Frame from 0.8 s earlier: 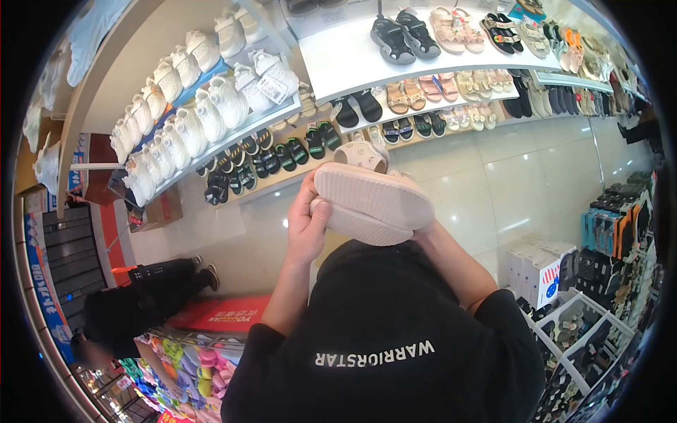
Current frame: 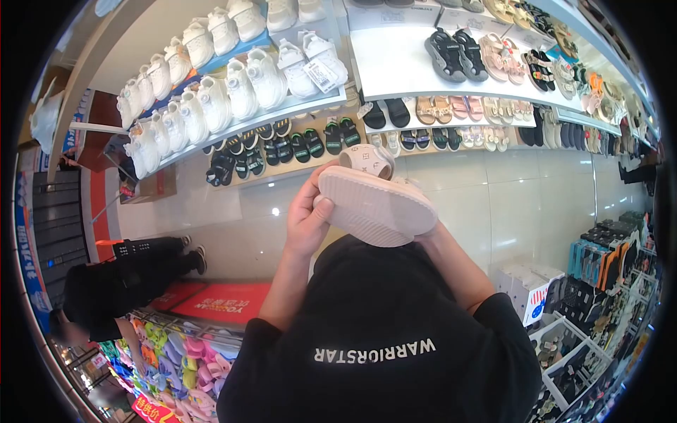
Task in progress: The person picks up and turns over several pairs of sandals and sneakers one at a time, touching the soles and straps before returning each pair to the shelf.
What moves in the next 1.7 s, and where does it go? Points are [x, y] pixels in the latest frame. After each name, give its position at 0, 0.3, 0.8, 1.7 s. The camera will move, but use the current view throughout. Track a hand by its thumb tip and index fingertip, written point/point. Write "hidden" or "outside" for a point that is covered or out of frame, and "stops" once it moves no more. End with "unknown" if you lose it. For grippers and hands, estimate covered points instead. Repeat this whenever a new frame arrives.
pair of pale pink sandals: [373, 198] [371, 180] [411, 167] [396, 184]
left hand: [327, 200]/[334, 167] [323, 173]/[335, 146] [372, 161]/[373, 141] [391, 205]/[400, 196]
right hand: [399, 188]/[375, 182] [402, 167]/[377, 159] [426, 184]/[414, 171] [403, 212]/[401, 202]

